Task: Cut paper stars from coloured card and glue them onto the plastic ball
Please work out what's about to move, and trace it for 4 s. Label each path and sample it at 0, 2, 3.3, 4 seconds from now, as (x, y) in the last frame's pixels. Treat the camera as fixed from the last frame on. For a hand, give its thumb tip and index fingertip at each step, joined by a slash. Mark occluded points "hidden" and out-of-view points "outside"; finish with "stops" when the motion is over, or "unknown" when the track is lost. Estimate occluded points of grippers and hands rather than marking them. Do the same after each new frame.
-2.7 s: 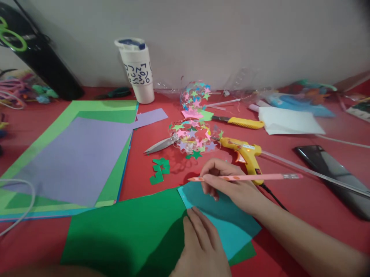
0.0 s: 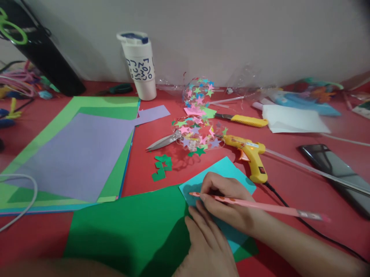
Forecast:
pink pencil: (257, 205) (269, 184) (263, 176) (256, 181)
turquoise card sheet: (220, 208) (212, 207) (216, 205) (219, 202)
left hand: (213, 235)/(213, 217) (203, 230)/(201, 209) (207, 232)/(208, 209) (207, 232)/(203, 207)
right hand: (202, 197)/(207, 203) (211, 180)/(212, 182) (212, 173)/(214, 175) (203, 176)/(208, 184)

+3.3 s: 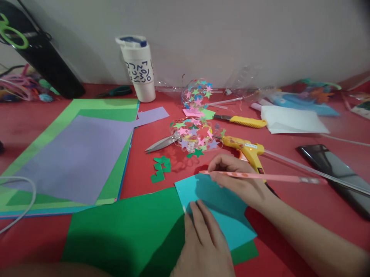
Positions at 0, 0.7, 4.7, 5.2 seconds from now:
pink pencil: (261, 177) (254, 182) (272, 206) (273, 206)
turquoise card sheet: (215, 206) (218, 203) (217, 197) (217, 197)
right hand: (211, 175)/(212, 177) (201, 178)/(206, 186) (215, 198)/(219, 205) (216, 199)/(218, 206)

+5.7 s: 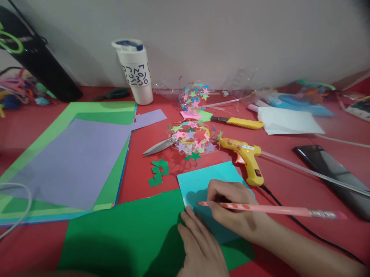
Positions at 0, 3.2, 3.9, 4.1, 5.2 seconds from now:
pink pencil: (267, 209) (269, 211) (262, 201) (268, 217) (270, 224)
right hand: (214, 203)/(216, 210) (212, 196)/(215, 205) (207, 191)/(208, 192) (211, 197)/(215, 205) (212, 196)/(215, 207)

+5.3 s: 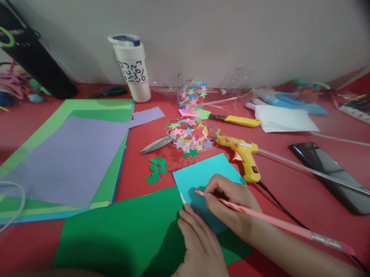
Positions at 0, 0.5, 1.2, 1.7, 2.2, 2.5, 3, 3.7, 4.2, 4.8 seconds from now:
pink pencil: (266, 219) (266, 223) (265, 230) (261, 223) (262, 224) (270, 203) (304, 232) hidden (205, 178) (223, 184)
turquoise card sheet: (209, 191) (209, 191) (209, 191) (209, 191) (209, 191) (209, 191) (211, 194) (214, 222) (194, 265) (204, 263)
left hand: (204, 237)/(195, 216) (204, 237)/(196, 216) (204, 238)/(198, 216) (204, 238)/(197, 218) (204, 239)/(198, 218) (205, 239)/(197, 216) (208, 237)/(205, 209) (183, 204)/(177, 186) (170, 220)/(164, 223) (178, 223)/(175, 215)
right hand: (209, 193)/(213, 203) (206, 195)/(211, 206) (205, 204)/(207, 217) (204, 201)/(205, 212) (205, 201)/(206, 213) (208, 186)/(212, 191) (217, 172)/(207, 173) (223, 176)/(221, 181) (221, 171)/(218, 172) (243, 154)/(251, 156)

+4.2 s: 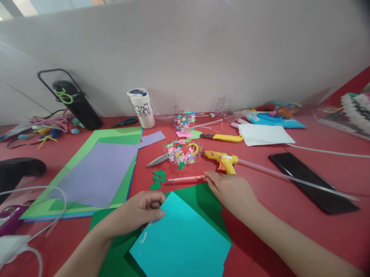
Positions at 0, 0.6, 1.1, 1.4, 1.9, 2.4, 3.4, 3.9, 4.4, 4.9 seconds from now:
pink pencil: (186, 179) (196, 182) stops
turquoise card sheet: (180, 240) (188, 241) (182, 234) (204, 229) (198, 199) (194, 188) (188, 200) (183, 197) (98, 239) (125, 224)
scissors with yellow and red handles: (167, 156) (167, 156) (167, 156) (167, 156) (167, 156) (169, 155) (187, 108) (208, 142) (171, 153) (146, 164)
clear plastic ball with mostly pink and green stars: (182, 153) (182, 153) (182, 153) (182, 153) (182, 153) (184, 146) (163, 148) stops
left hand: (166, 213)/(162, 216) (171, 213)/(170, 211) (167, 207)/(167, 208) (185, 209)/(187, 205) (180, 193)/(184, 193) (169, 179)/(186, 163) (167, 183)/(185, 171) (163, 175)/(164, 164) (158, 172)/(169, 176) (160, 183)/(171, 179)
right hand: (209, 179)/(208, 181) (225, 165)/(233, 167) (206, 177)/(209, 179) (193, 146)/(191, 140) (185, 144)/(181, 140) (184, 146)/(181, 143) (197, 124)/(197, 119) (201, 159)/(213, 166) (180, 171)/(178, 161) (175, 139)/(182, 130)

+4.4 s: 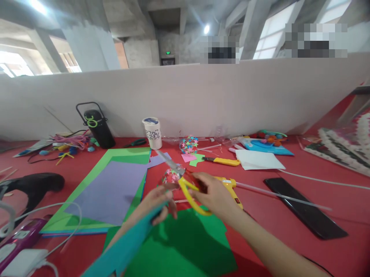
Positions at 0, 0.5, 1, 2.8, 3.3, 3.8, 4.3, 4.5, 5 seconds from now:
turquoise card sheet: (124, 248) (146, 237) (164, 233) (173, 226) (182, 225) (202, 222) (204, 238) (204, 228) (208, 250)
scissors with yellow and red handles: (182, 175) (160, 183) (169, 190) (173, 181) (198, 194) (212, 168) (204, 191) (211, 187) (211, 198)
clear plastic ball with mostly pink and green stars: (172, 177) (172, 177) (177, 171) stops
left hand: (171, 191)/(178, 195) (174, 201)/(180, 198) (180, 211)/(189, 208) (182, 194)/(184, 204) (180, 185)/(177, 198) (181, 205)/(178, 206) (185, 217)/(180, 212) (183, 216)/(178, 209) (188, 221)/(184, 221)
right hand: (189, 191)/(187, 183) (184, 163)/(188, 155) (184, 166)/(184, 165) (188, 206)/(179, 190) (195, 220)/(201, 208) (206, 188)/(214, 189) (205, 210)/(211, 200) (205, 197)/(211, 197) (211, 217)/(215, 203)

